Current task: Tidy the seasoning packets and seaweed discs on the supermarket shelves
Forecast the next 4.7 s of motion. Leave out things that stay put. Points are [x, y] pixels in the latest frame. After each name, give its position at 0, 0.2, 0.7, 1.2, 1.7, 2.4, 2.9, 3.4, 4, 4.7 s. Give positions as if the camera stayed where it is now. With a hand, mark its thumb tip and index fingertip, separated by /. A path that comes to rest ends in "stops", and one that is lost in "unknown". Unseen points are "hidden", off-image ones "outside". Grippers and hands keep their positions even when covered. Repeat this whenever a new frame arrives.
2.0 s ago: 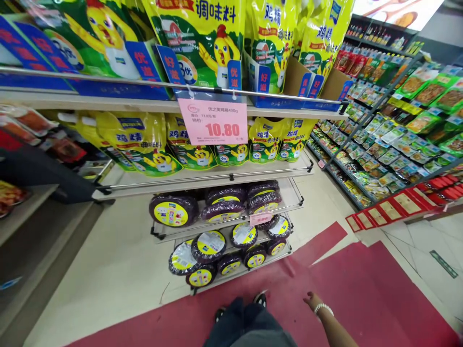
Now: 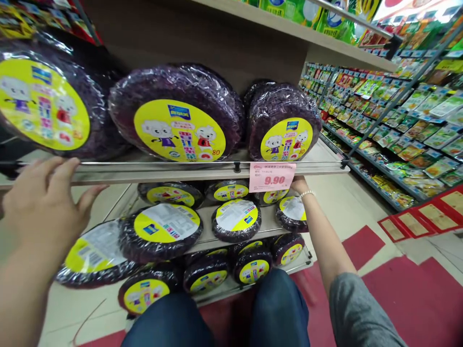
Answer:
purple seaweed disc with yellow label: [293, 212] [293, 212] [293, 212] [293, 212] [282, 207] [294, 217] [294, 217] [294, 217] [279, 205] [273, 203]
purple seaweed disc with yellow label: [237, 219] [237, 219] [237, 219] [237, 219] [237, 219] [234, 220] [235, 219] [235, 219] [236, 219] [226, 218]
purple seaweed disc with yellow label: hidden hidden hidden [285, 196] [277, 198] [266, 200] [272, 194] [270, 195] hidden hidden

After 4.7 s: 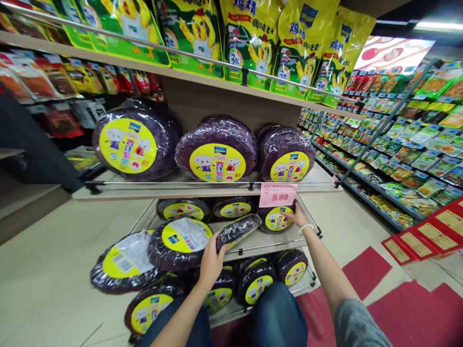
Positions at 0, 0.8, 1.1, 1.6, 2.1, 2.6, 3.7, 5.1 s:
purple seaweed disc with yellow label: [238, 230] [234, 222] stops
purple seaweed disc with yellow label: [181, 242] [181, 242] [181, 242] [185, 240] [180, 234] [183, 217] [172, 221] [172, 216]
purple seaweed disc with yellow label: [127, 261] [127, 261] [127, 261] [127, 261] [127, 261] [127, 261] [67, 277] [182, 251]
left hand: [225, 243]/[222, 233] [224, 220]/[221, 212] [226, 211]/[218, 203] [178, 242]/[177, 228] [152, 253]/[166, 235] [164, 213]/[164, 199] [71, 287]/[51, 298] [178, 287]/[181, 275]
right hand: [282, 213]/[291, 199] [264, 230]/[276, 219] [264, 238]/[274, 226] [259, 235]/[272, 222] [244, 254]/[250, 236] [256, 243]/[264, 228] [172, 223]/[190, 205] [199, 254]/[207, 235]

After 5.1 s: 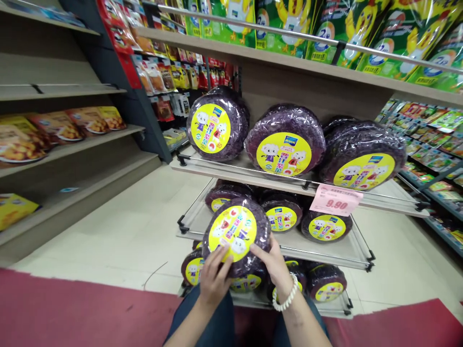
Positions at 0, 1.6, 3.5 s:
purple seaweed disc with yellow label: [236, 234] [222, 220] [214, 219]
left hand: [228, 266]/[234, 257] [220, 222]/[197, 207] [272, 285]/[280, 273]
right hand: [253, 244]/[257, 225] [253, 235]/[259, 217] [326, 292]/[337, 271]

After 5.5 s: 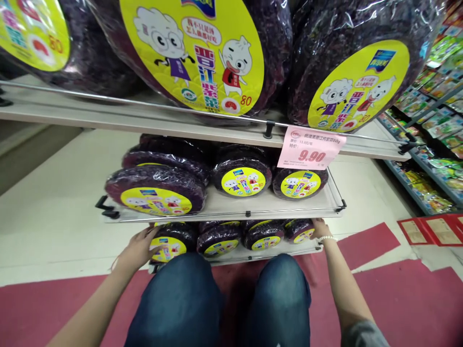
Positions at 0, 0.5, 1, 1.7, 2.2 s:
purple seaweed disc with yellow label: [301, 231] [294, 231] [292, 233] [298, 231] [299, 231]
left hand: [161, 240]/[159, 225] [165, 233]/[166, 223] [235, 252]/[233, 241] [264, 240]/[270, 229] [266, 243]/[270, 228]
right hand: [312, 240]/[309, 219] [303, 238]/[305, 222] [296, 238]/[305, 220] [300, 238]/[308, 218] [301, 239]/[315, 218]

